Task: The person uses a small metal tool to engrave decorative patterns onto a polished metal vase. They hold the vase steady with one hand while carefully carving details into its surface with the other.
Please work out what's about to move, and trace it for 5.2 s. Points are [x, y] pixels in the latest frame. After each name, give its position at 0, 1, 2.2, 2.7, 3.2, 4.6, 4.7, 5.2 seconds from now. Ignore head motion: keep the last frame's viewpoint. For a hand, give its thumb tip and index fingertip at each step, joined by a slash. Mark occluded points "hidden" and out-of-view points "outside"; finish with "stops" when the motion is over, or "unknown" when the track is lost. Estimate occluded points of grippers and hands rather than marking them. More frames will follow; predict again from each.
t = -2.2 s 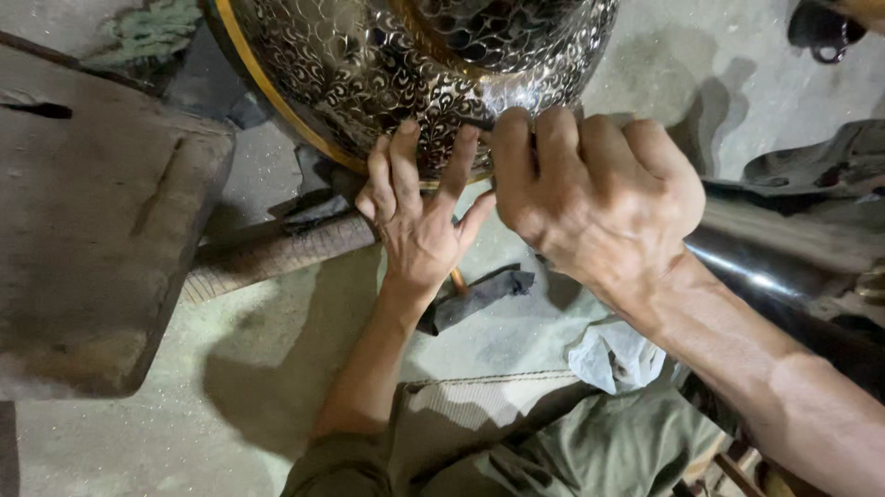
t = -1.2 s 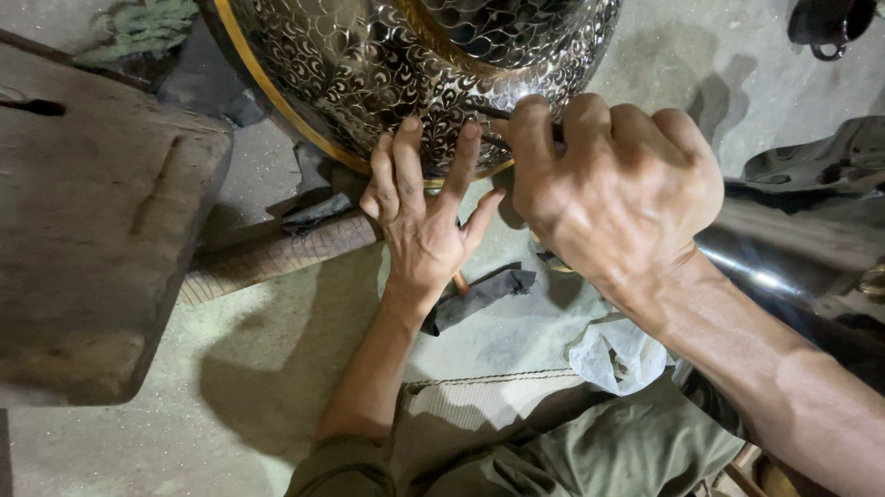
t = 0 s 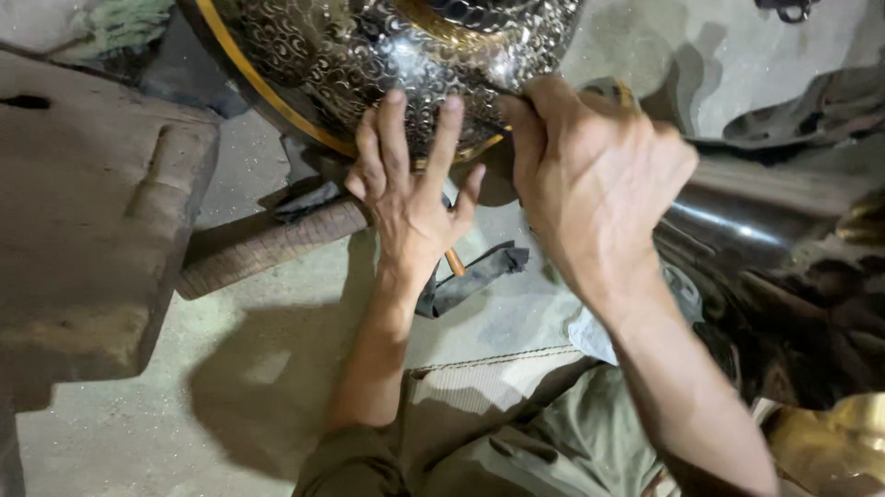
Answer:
black metal divider compass: [501, 110] [560, 184] [456, 145] [432, 144] [469, 202] [512, 187] stops
left hand: [488, 158]/[455, 103] [586, 164]/[565, 144] [440, 171]/[465, 169] [409, 169]/[447, 164] [489, 197]/[487, 191] [461, 180]/[454, 132] stops
right hand: [518, 95]/[546, 114] [589, 157]/[618, 121] [452, 162]/[462, 173] [427, 160]/[429, 180] [510, 227]/[486, 198] [497, 213]/[534, 157] stops

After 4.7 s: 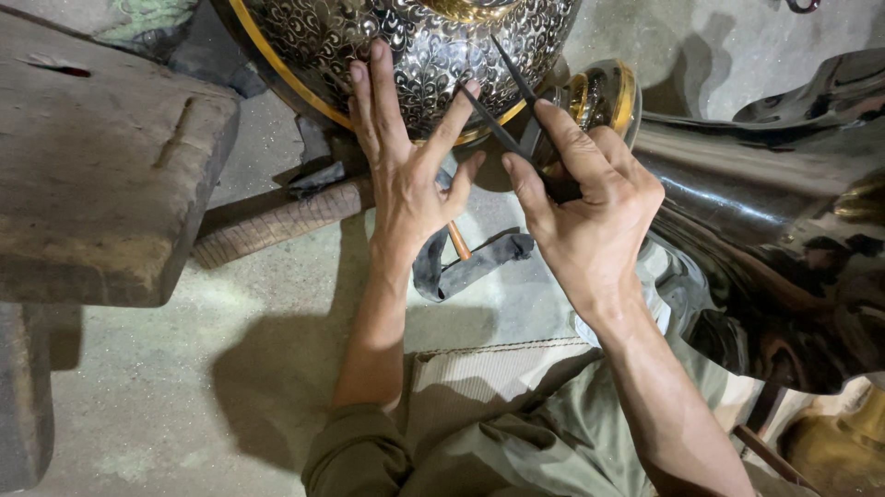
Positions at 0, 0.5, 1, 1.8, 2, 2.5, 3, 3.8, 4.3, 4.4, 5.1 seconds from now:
black metal divider compass: [528, 135] [529, 135] [527, 133] [527, 129] [524, 124] [523, 131] [519, 132] [515, 129] [512, 128] stops
right hand: [512, 165]/[547, 104] [515, 162]/[547, 101] [513, 160]/[545, 96] [517, 140]/[542, 81] [506, 134]/[533, 54] [511, 146]/[532, 72] [506, 152]/[527, 84] [501, 145]/[531, 86] [501, 140]/[529, 83] [504, 137]/[530, 79] [502, 143]/[522, 85]

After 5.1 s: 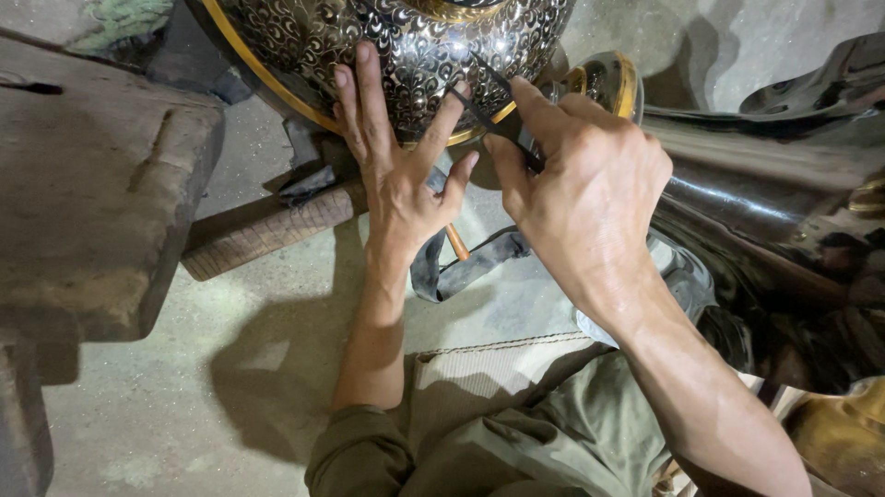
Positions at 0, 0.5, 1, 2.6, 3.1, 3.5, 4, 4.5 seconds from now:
black metal divider compass: [509, 130] [497, 126] [472, 93] outside outside outside outside outside
flared dark metal vase neck with gold-banded collar: [774, 189] [774, 189] [774, 189] [774, 189] outside outside outside outside
left hand: [473, 152]/[463, 90] [470, 145]/[455, 82] [467, 118]/[460, 60] unknown
right hand: [503, 145]/[523, 84] [487, 134]/[515, 89] [481, 110]/[511, 133] outside outside outside outside outside

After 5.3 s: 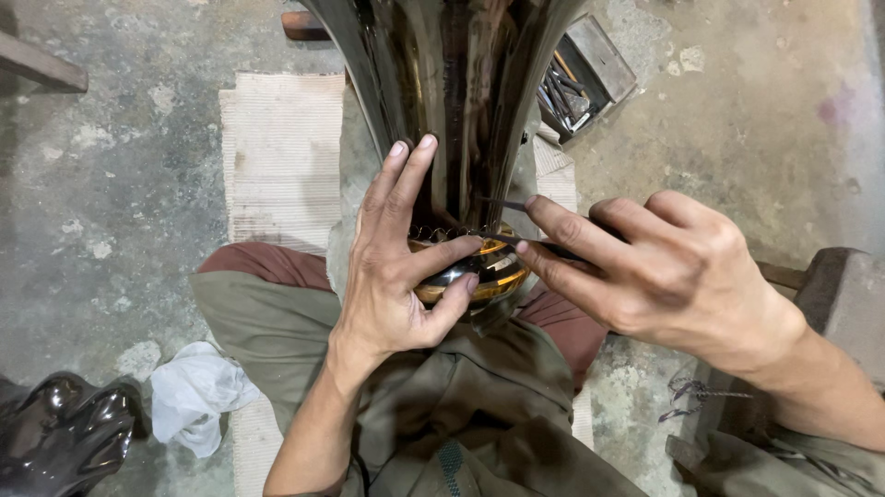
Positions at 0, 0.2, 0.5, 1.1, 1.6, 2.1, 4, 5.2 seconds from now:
black metal divider compass: [542, 236] [542, 234] [541, 232] [541, 231] [547, 232] [542, 236] [564, 245] [440, 79]
flared dark metal vase neck with gold-banded collar: [447, 86] [446, 83] [448, 81] [449, 79] [452, 83] [446, 87] [403, 90] [431, 378]
left hand: [468, 282]/[478, 244] [468, 281]/[480, 242] [470, 281]/[483, 240] [472, 278]/[485, 236] [480, 280]/[489, 241] [479, 283]/[484, 246] outside outside/[345, 481]
right hand: [568, 257]/[530, 244] [570, 258]/[537, 245] [578, 260]/[538, 244] [575, 254]/[537, 238] [576, 258]/[540, 243] [579, 273]/[539, 249] [546, 239]/[534, 245] [417, 134]/[449, 126]

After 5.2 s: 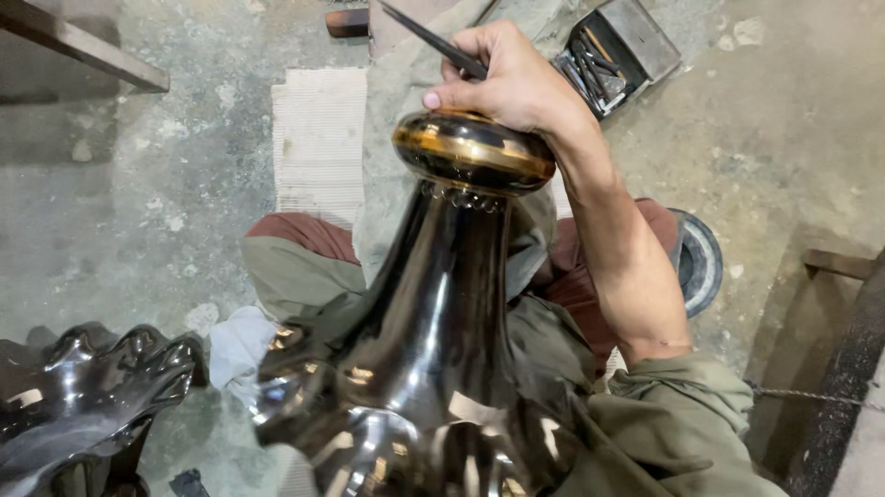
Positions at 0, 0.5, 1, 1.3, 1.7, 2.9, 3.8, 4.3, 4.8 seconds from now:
black metal divider compass: [449, 50] [464, 65] [488, 85] [652, 134] [609, 317] [594, 314] [604, 300] [609, 293] [572, 307]
flared dark metal vase neck with gold-banded collar: [436, 324] [459, 341] [485, 355] [491, 358] [492, 365] [494, 369] [483, 357] [489, 354] [495, 359]
left hand: [377, 456]/[365, 425] [450, 329]/[410, 238] [488, 308]/[437, 230] [502, 310]/[471, 245] [498, 316]/[535, 287] [504, 323]/[546, 291] [503, 245]/[475, 148] [523, 241]/[506, 155] [534, 241]/[509, 156]
right hand: [430, 102]/[460, 94] [442, 122]/[475, 107] [467, 140]/[503, 127] [595, 139]/[632, 120] [591, 339]/[611, 294] [581, 331]/[586, 286] [572, 314]/[565, 286] [664, 307]/[579, 264] [594, 318]/[633, 344]

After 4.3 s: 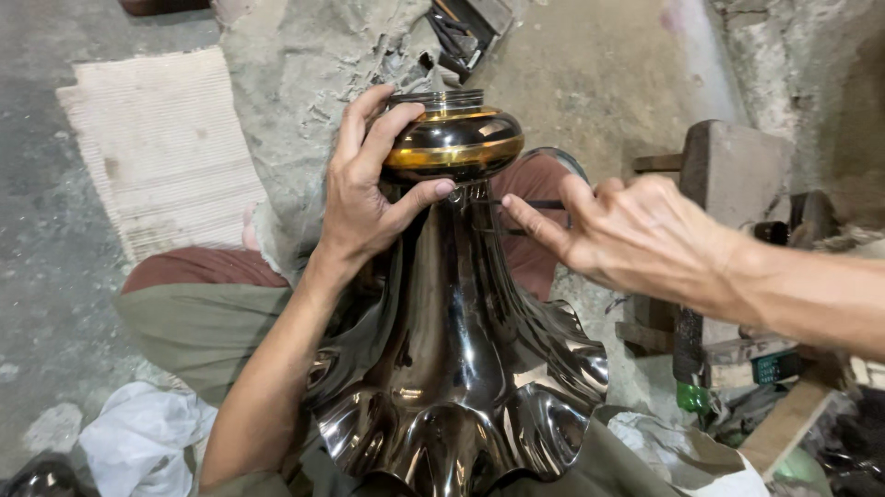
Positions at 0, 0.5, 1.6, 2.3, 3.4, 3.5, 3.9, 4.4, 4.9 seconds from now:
black metal divider compass: [539, 214] [510, 238] [494, 234] [519, 253] [563, 258] [568, 276] [575, 305] [619, 380] [507, 465]
flared dark metal vase neck with gold-banded collar: [454, 306] [458, 309] [453, 306] [456, 305] [462, 295] [463, 292] [445, 307] [455, 299] [436, 318]
left hand: [456, 188]/[417, 107] [465, 186]/[420, 106] [433, 180]/[445, 151] [426, 125]/[430, 92] [391, 129]/[388, 90] [377, 167]/[345, 115] [310, 382]/[334, 358] [260, 327]/[299, 326] [339, 299]/[343, 285]
right hand: [585, 210]/[507, 197] [535, 238]/[565, 252] [516, 242]/[503, 227] [622, 270]/[515, 259] [553, 276]/[556, 268] [553, 307]/[562, 293] [556, 330]/[569, 316] [588, 363]/[599, 374] [512, 460]/[522, 439]

